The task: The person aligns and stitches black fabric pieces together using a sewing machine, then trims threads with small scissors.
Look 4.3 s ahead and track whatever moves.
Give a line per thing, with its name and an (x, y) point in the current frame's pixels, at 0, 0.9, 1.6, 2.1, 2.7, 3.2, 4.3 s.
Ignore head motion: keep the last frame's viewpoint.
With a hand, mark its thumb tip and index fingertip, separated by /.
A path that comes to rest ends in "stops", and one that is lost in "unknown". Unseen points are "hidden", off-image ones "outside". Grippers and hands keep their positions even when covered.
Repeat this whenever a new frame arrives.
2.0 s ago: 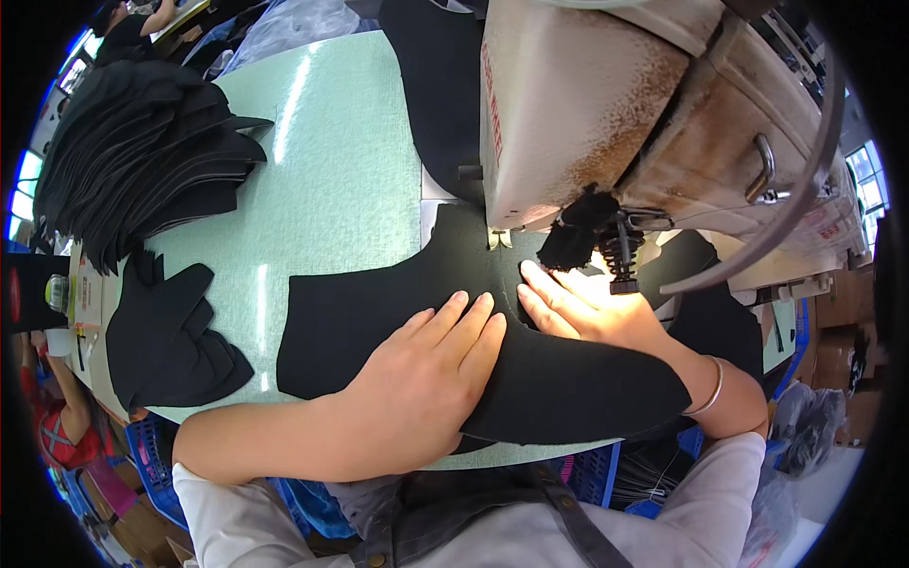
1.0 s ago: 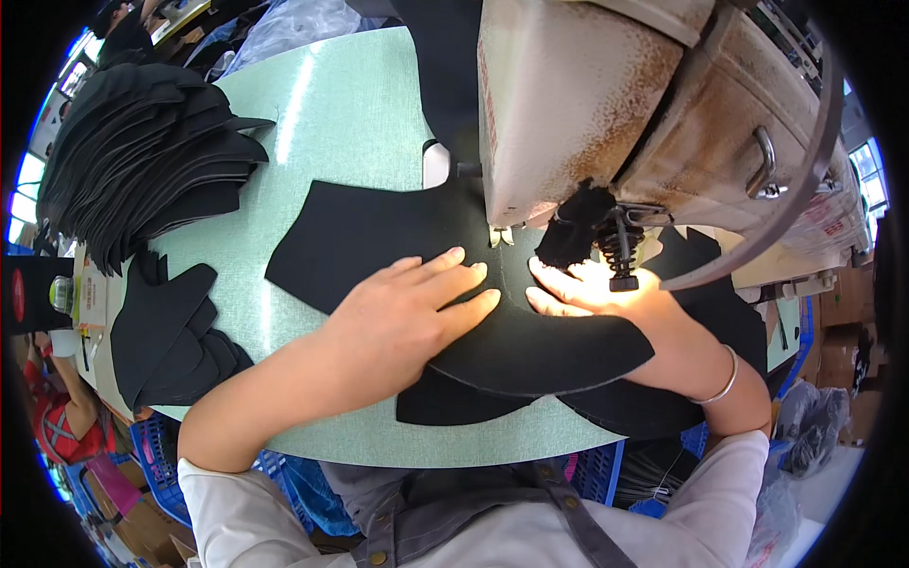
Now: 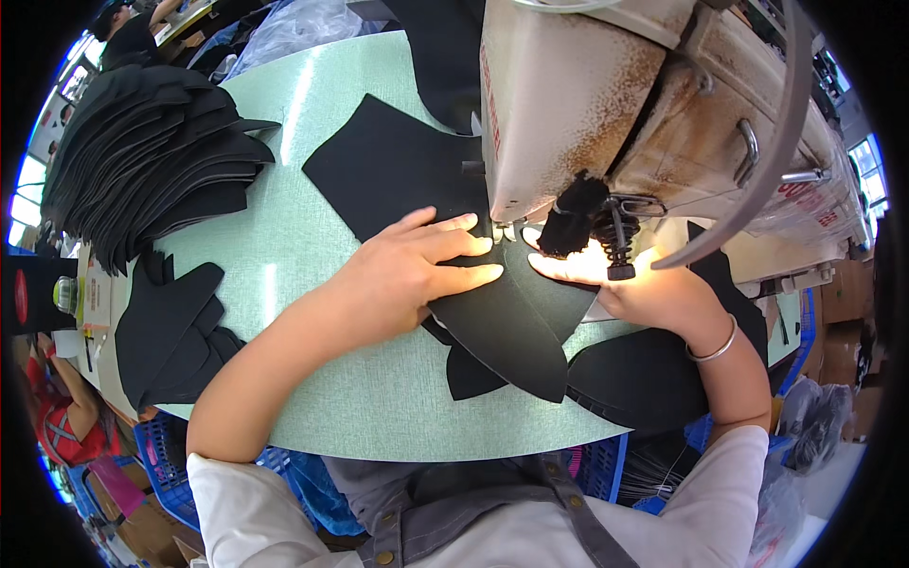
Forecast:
black fabric pieces joined at a seam: (454, 206) (453, 219) (446, 197) (448, 181) (442, 142) (437, 127) (437, 107)
left hand: (436, 296)/(502, 272) (458, 325)/(514, 289) (460, 309)/(499, 274) (455, 310)/(483, 285) (455, 290)/(481, 271) (451, 268)/(474, 254) (461, 264)/(481, 232)
right hand: (595, 291)/(557, 270) (576, 318)/(521, 285) (557, 319)/(524, 288) (561, 310)/(534, 284) (568, 283)/(533, 260) (569, 272)/(541, 252) (559, 271)/(528, 244)

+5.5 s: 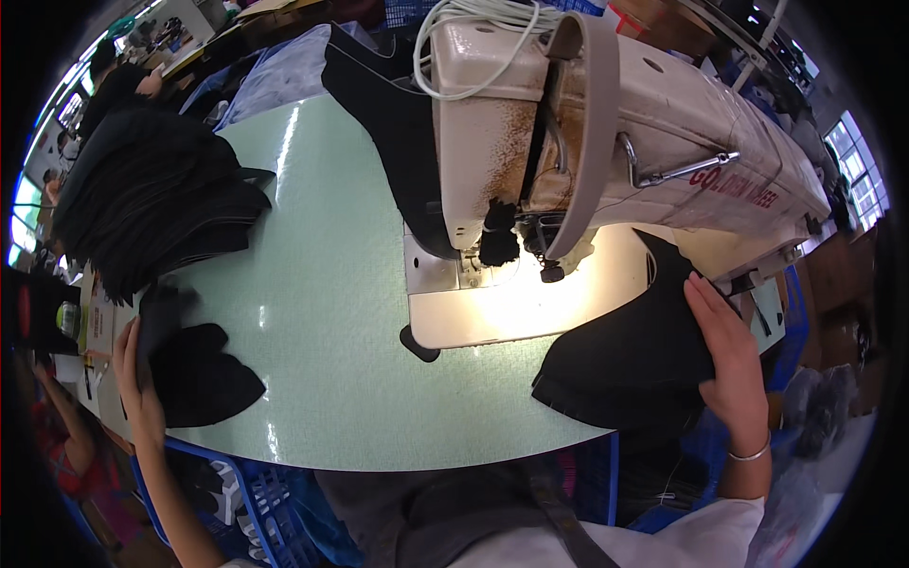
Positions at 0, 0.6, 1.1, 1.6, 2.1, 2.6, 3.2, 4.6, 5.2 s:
black curved fabric panel: (170, 341) (422, 339) (433, 344) (433, 341) (428, 332) (419, 321) (407, 282) (413, 254) (413, 242)
black curved fabric panel: (646, 341) (540, 355) (514, 355) (513, 354) (514, 344) (509, 332) (506, 314) (514, 315) (518, 310)
left hand: (142, 358)/(134, 320) (436, 392)/(457, 338) (455, 389)/(472, 329) (459, 381)/(471, 321) (459, 370)/(469, 311) (444, 371)/(463, 325) (423, 350)/(465, 300) (431, 336)/(476, 297) (418, 321)/(462, 295)
right hand: (707, 363)/(689, 287) (552, 362)/(521, 308) (534, 367)/(509, 324) (533, 367)/(510, 319) (538, 357)/(502, 308) (541, 347)/(504, 306) (532, 334)/(506, 306) (548, 322)/(514, 298) (551, 307)/(504, 280)

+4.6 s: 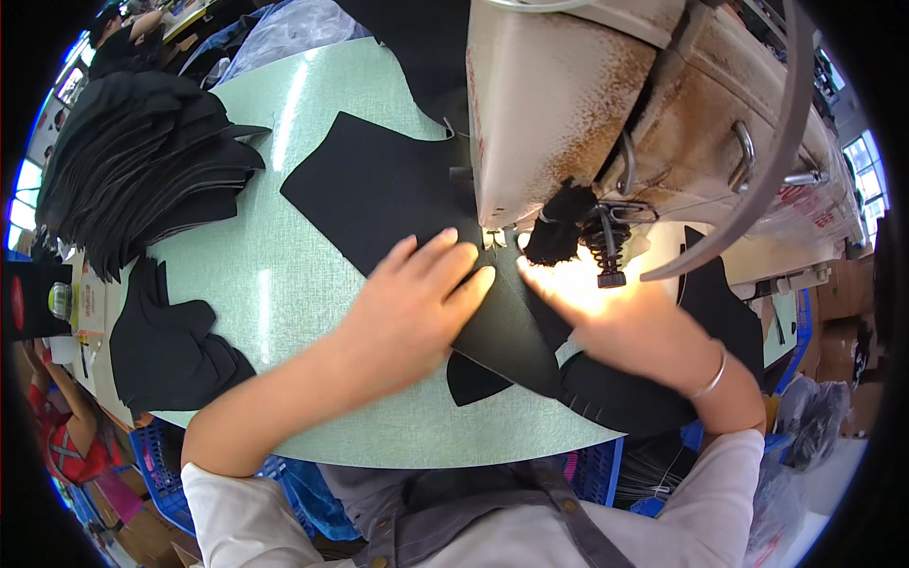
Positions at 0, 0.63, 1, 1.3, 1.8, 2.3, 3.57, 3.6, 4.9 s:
black curved fabric panel: (426, 227) (427, 212) (427, 213) (427, 200) (430, 191) (430, 167) (427, 127) (426, 128) (415, 114)
black curved fabric panel: (540, 305) (546, 303) (535, 316) (540, 302) (523, 272) (518, 263) (508, 232) (508, 233) (481, 87)
left hand: (442, 318)/(496, 278) (428, 301)/(479, 274) (437, 318)/(480, 289) (434, 299)/(480, 278) (443, 320)/(477, 299) (449, 306)/(471, 284) (443, 272)/(468, 247) (442, 271)/(467, 245) (488, 258)/(462, 187)
right hand: (572, 311)/(537, 280) (577, 295)/(528, 261) (578, 311)/(523, 279) (570, 291)/(541, 277) (561, 331)/(532, 296) (560, 296)/(530, 272) (546, 271)/(529, 258) (546, 271)/(529, 257) (558, 200)/(527, 144)

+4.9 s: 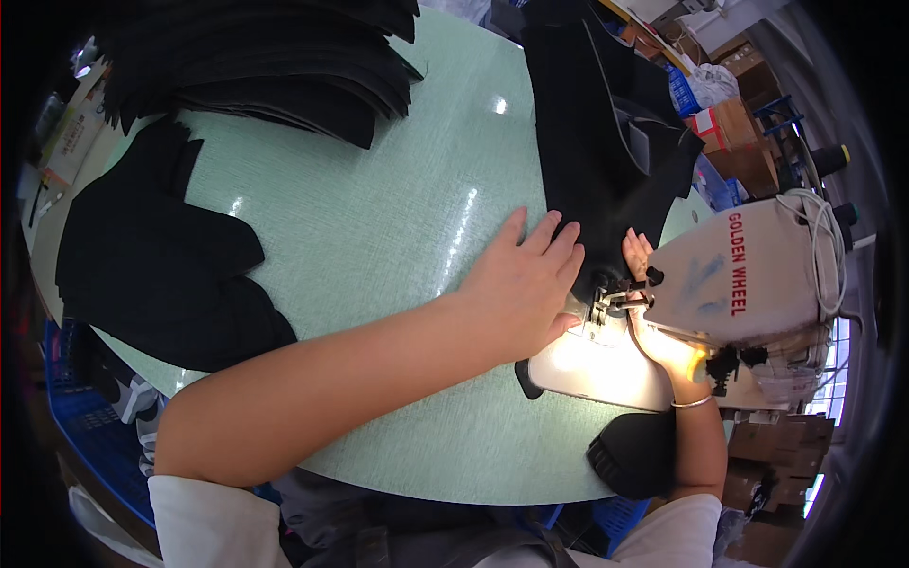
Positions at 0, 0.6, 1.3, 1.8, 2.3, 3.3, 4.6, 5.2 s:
black curved fabric panel: (582, 170) (597, 191) stops
black curved fabric panel: (650, 192) (675, 170) (675, 170) hidden hidden hidden hidden hidden
black curved fabric panel: (149, 248) (149, 248) (149, 248) (146, 222) (176, 229) (548, 327) (531, 395) (535, 392)
black curved fabric panel: (639, 452) (639, 452) (639, 452) (674, 434) (586, 405) (573, 396) (562, 393) (563, 391)
left hand: (566, 321)/(571, 250) (414, 365)/(434, 278) (164, 284)/(153, 228) (111, 263)/(128, 199) (113, 262)/(153, 173) (458, 327)/(539, 315) (495, 433)/(563, 362) (495, 429)/(570, 358)
right hand: (622, 293)/(622, 237) (649, 459)/(675, 409) (657, 465)/(668, 421) (704, 453)/(719, 407) (607, 410)/(607, 388) (603, 401)/(606, 373) (588, 411)/(588, 373) (587, 409)/(587, 372)

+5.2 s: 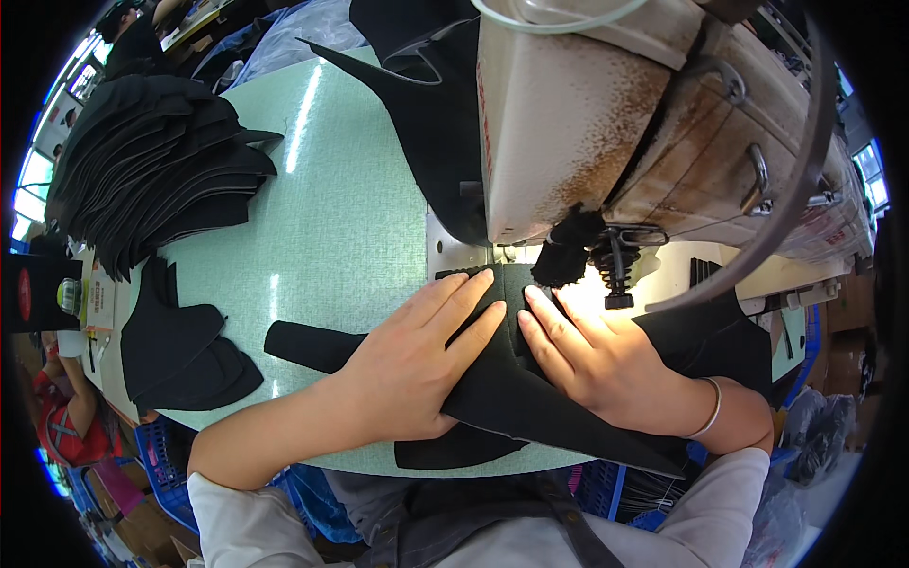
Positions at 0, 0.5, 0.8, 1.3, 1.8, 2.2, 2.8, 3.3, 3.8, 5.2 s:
black curved fabric panel: (462, 355) (463, 348) (461, 336) (464, 325) (463, 322) (453, 303) (454, 277) (441, 267) (445, 241) (445, 224)
black curved fabric panel: (540, 341) (542, 341) (540, 329) (541, 325) (539, 310) (544, 300) (549, 309) (540, 316) (563, 309) (549, 310)
left hand: (454, 401)/(498, 308) (454, 399)/(503, 307) (456, 382)/(503, 295) (459, 376)/(503, 292) (434, 368)/(496, 302) (430, 359)/(498, 296) (403, 327)/(480, 305) (440, 333)/(508, 283) (421, 309)/(487, 292) (430, 298)/(484, 287)
right hand: (561, 355)/(533, 316) (560, 353)/(531, 316) (559, 349)/(532, 296) (562, 341)/(531, 295) (567, 329)/(548, 300) (576, 341)/(539, 302) (588, 332)/(546, 302) (582, 329)/(531, 288) (608, 285)/(585, 262) (582, 302)/(575, 284)

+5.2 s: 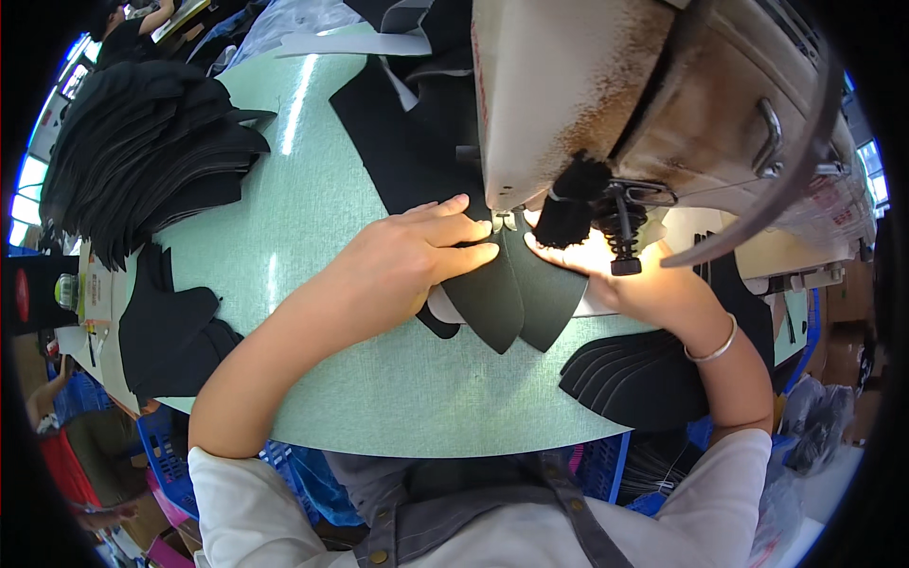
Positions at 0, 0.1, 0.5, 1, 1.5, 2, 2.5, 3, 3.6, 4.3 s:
black curved fabric panel: (440, 192) (439, 176) (437, 184) (441, 161) (442, 130) (440, 120) (440, 112) (438, 122) (438, 122) hidden
black curved fabric panel: (550, 284) (550, 280) (535, 282) (530, 264) (524, 243) (522, 230) (519, 214) hidden hidden hidden
left hand: (427, 272)/(483, 260) (436, 270)/(487, 253) (455, 308)/(489, 277) (457, 299)/(479, 274) (450, 262)/(478, 250) (452, 252)/(474, 239) (461, 246)/(470, 230) (358, 288)/(370, 252) (182, 376)/(160, 340) (189, 385)/(162, 312)
right hand: (584, 275)/(576, 258) (588, 270)/(579, 250) (577, 307)/(543, 279) (569, 295)/(536, 267) (585, 255)/(541, 231) (555, 261)/(530, 236) (549, 256)/(533, 235) (629, 307)/(586, 264) (687, 430)/(707, 355) (700, 435)/(710, 358)

